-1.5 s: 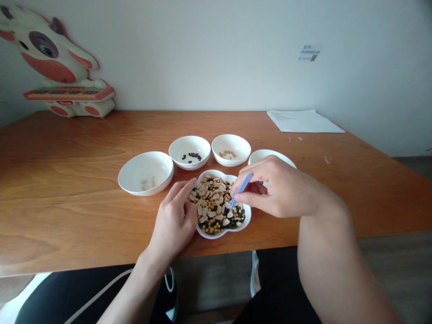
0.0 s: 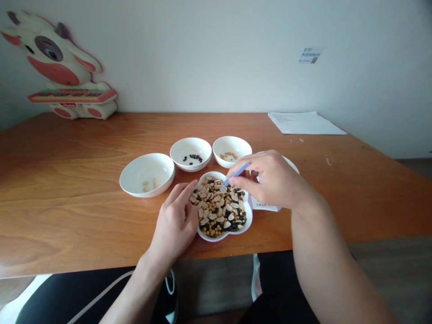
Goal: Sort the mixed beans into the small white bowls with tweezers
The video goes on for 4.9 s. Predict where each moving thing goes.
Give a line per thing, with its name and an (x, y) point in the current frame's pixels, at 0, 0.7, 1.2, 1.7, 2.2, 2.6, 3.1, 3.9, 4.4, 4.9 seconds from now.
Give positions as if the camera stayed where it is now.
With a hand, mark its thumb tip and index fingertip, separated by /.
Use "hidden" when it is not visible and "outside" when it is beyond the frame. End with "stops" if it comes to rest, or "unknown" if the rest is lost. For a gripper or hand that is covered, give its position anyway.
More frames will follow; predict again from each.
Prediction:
lavender tweezers: (236, 175) (227, 173) (227, 174) (230, 171) (223, 180) (222, 181) (220, 182) (225, 178) (214, 144) (214, 148)
black bean: hidden hidden hidden hidden hidden hidden hidden (205, 186) (194, 153) hidden
right hand: (231, 179)/(229, 183) (227, 176)/(223, 177) (225, 176)/(221, 178) (229, 173)/(226, 175) (219, 183)/(217, 185) (218, 183)/(216, 187) (217, 185)/(214, 188) (223, 179)/(221, 182) (209, 147)/(206, 149) (210, 149)/(207, 150)

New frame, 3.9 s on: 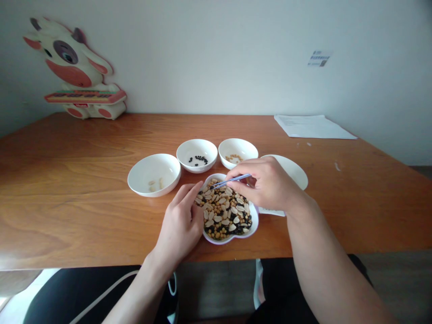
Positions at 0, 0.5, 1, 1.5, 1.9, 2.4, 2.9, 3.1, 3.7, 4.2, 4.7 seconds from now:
lavender tweezers: (232, 180) (222, 146) (221, 150) (236, 157) (235, 192) (232, 193) (231, 192) (235, 192) (234, 191) (224, 192) (221, 192)
black bean: (212, 188) (202, 155) hidden hidden hidden hidden hidden hidden hidden hidden hidden
right hand: (230, 182)/(228, 185) (217, 149)/(214, 151) (217, 151)/(214, 152) (233, 157)/(230, 160) (234, 195)/(231, 199) (228, 196)/(226, 200) (230, 194)/(227, 199) (230, 195)/(230, 201) (230, 193)/(229, 199) (220, 195)/(219, 198) (218, 194)/(216, 197)

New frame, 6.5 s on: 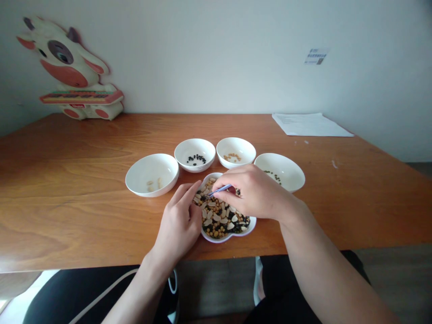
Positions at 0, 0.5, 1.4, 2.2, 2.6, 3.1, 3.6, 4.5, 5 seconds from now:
lavender tweezers: (220, 190) (219, 190) (222, 155) (246, 185) (227, 189) (234, 210) (246, 190) (233, 190) (234, 190)
right hand: (216, 193)/(214, 195) (215, 192)/(214, 196) (220, 153)/(218, 155) (246, 184)/(244, 189) (224, 190)/(221, 195) (234, 210)/(236, 219) (244, 192)/(242, 199) (231, 192)/(229, 197) (232, 190)/(230, 195)

